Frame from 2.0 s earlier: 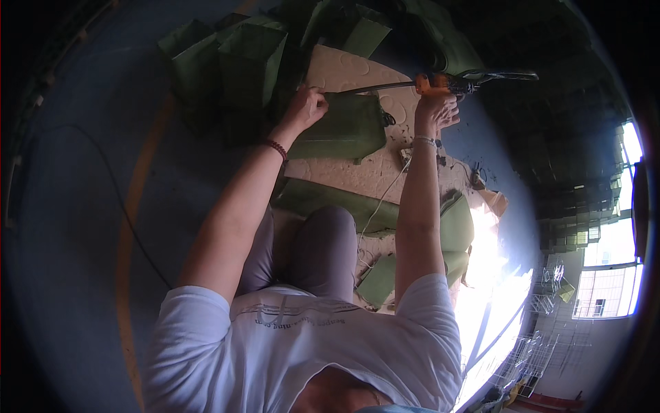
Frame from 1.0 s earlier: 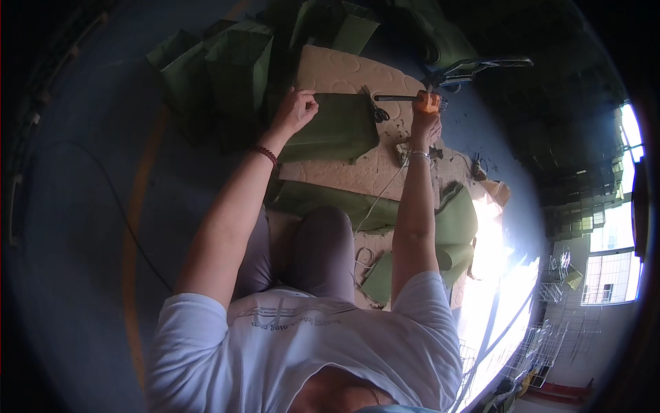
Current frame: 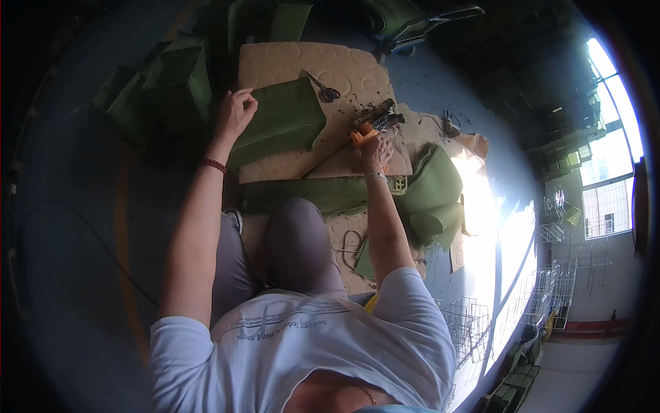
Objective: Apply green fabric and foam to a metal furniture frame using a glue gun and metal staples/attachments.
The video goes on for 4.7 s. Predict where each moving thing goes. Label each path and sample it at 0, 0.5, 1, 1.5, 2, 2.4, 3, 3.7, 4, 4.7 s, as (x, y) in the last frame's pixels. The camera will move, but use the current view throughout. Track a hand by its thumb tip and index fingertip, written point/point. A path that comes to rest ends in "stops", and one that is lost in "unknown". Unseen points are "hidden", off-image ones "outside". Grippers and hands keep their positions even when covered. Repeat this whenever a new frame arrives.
orange glue gun: (366, 134) (371, 142) (372, 147) stops
left hand: (254, 102)/(250, 104) (255, 104)/(252, 102) (261, 96)/(259, 94) (264, 101)/(262, 90) (262, 101)/(262, 89) (263, 101)/(263, 87) (261, 103)/(260, 89) (261, 101)/(261, 89) (260, 103)/(262, 90) (263, 118)/(263, 103)
right hand: (366, 145)/(375, 141) (369, 143)/(382, 133) (322, 123)/(332, 116) (268, 120)/(281, 95) (271, 105)/(284, 75) (281, 102)/(294, 77) (282, 104)/(289, 82) (296, 142)/(302, 120) (304, 164)/(307, 145) (268, 121)/(289, 91)

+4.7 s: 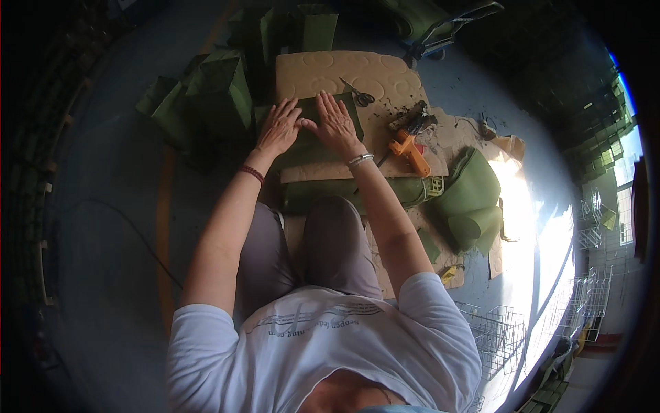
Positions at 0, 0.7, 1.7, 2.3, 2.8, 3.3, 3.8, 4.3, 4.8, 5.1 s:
green fabric-covered box: (307, 132) (323, 135) (328, 134) (309, 128) (300, 131) stops
right hand: (304, 124)/(321, 95) (362, 207)/(369, 205) (419, 327)/(414, 334) (392, 199)/(391, 208) (309, 111)/(315, 86) (310, 116)/(314, 97) (306, 118)/(313, 101) (302, 117)/(310, 99) (301, 126)/(312, 102) (303, 124)/(312, 106)

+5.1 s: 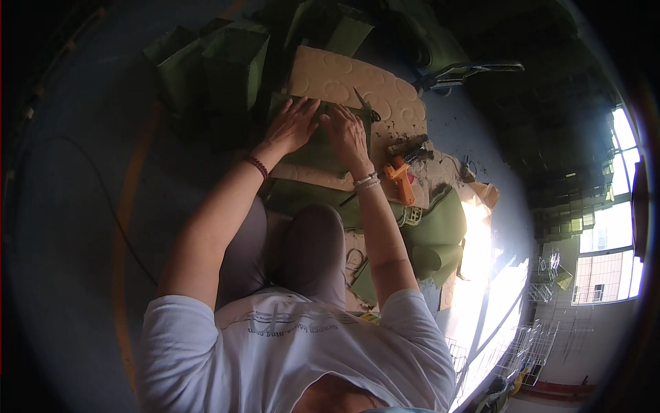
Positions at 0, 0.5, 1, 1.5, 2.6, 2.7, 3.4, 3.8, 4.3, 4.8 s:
green fabric-covered box: (318, 137) (318, 139) (317, 138) (310, 133) (153, 161) (158, 160) (185, 135) (187, 141) stops
left hand: (313, 123)/(318, 99) (315, 123)/(318, 100) (313, 122)/(316, 100) (281, 102)/(287, 107) (158, 133)/(153, 140) (157, 136)/(153, 140) (203, 127)/(200, 135) (390, 192)/(396, 149) (364, 189)/(374, 158) (321, 159)/(321, 148)
right hand: (318, 125)/(330, 109) (319, 120)/(331, 110) (315, 119)/(328, 101) (306, 127)/(330, 104) (345, 190)/(347, 191) (346, 192)/(348, 192) (350, 200)/(349, 210) (385, 153)/(358, 127) (388, 207)/(367, 195) (400, 364)/(393, 361)

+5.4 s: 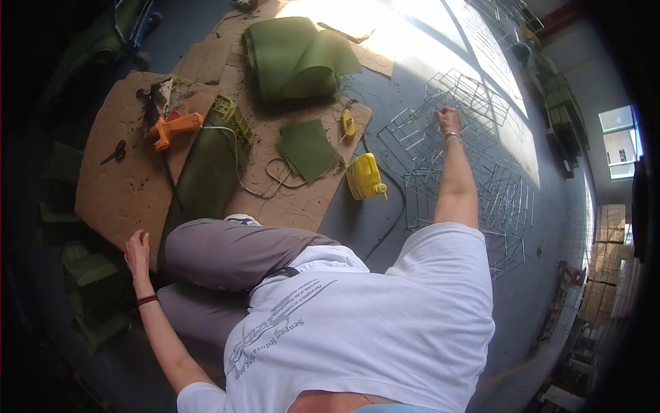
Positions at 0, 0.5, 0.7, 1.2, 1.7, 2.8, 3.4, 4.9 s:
metal wire frame: (418, 129) (212, 58) (113, 164) (136, 208) (140, 208) (130, 204) (129, 209) (114, 204)
black scissors: (117, 153) (117, 153) (117, 153) (117, 153) (124, 148) (119, 132) stops
left hand: (145, 234)/(141, 231) (130, 218)/(132, 209) (79, 256)/(81, 238) (107, 247)/(111, 249) (112, 254)/(108, 255) (120, 218)/(102, 219) (104, 210)/(94, 204) (124, 219)/(99, 211)
right hand: (434, 112)/(440, 114) (221, 53)/(232, 48) (109, 108)/(115, 114) (112, 166)/(103, 152) (129, 151)/(126, 142) (119, 208)/(111, 189) (140, 227)/(117, 205) (118, 215)/(100, 194)

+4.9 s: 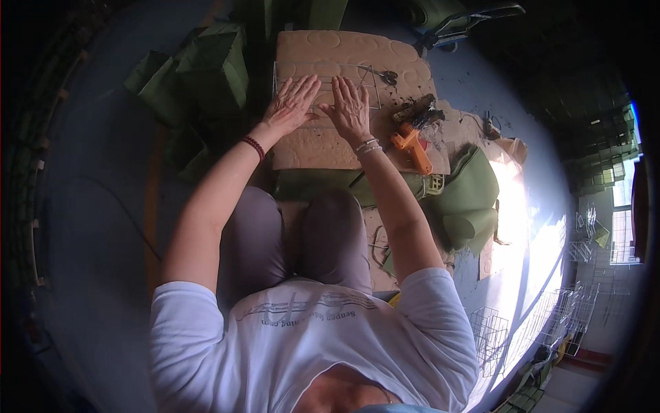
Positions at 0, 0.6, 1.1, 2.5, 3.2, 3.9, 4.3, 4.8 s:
metal wire frame: (325, 95) (320, 110) hidden (324, 115) stops
green mesh fabric sheet: (467, 201) (467, 201) (467, 201) (484, 57) (375, 108) (329, 76) (316, 82) (324, 76)
right hand: (320, 106)/(336, 79) (334, 118)/(352, 89) (436, 226)/(435, 225) unknown

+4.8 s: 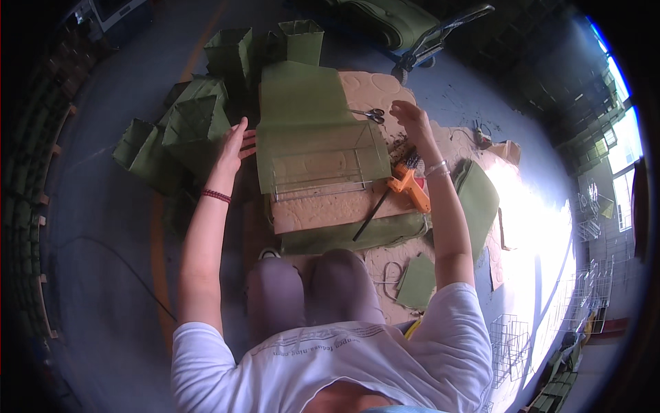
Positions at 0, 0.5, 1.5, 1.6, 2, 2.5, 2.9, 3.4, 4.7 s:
left hand: (245, 118)/(250, 124) (251, 164)/(252, 173) (264, 180)/(262, 179) (265, 180)/(264, 178) (262, 181)/(261, 178) (263, 181)/(261, 179) (262, 184)/(261, 181) (310, 182)/(303, 148) (309, 181)/(302, 150)
right hand: (393, 110)/(392, 106) (390, 156)/(385, 161) (389, 174)/(384, 176) (390, 173)/(385, 175) (386, 175)/(383, 177) (330, 199)/(335, 168) (326, 205)/(331, 173) (333, 200)/(346, 169) (406, 183)/(416, 168)

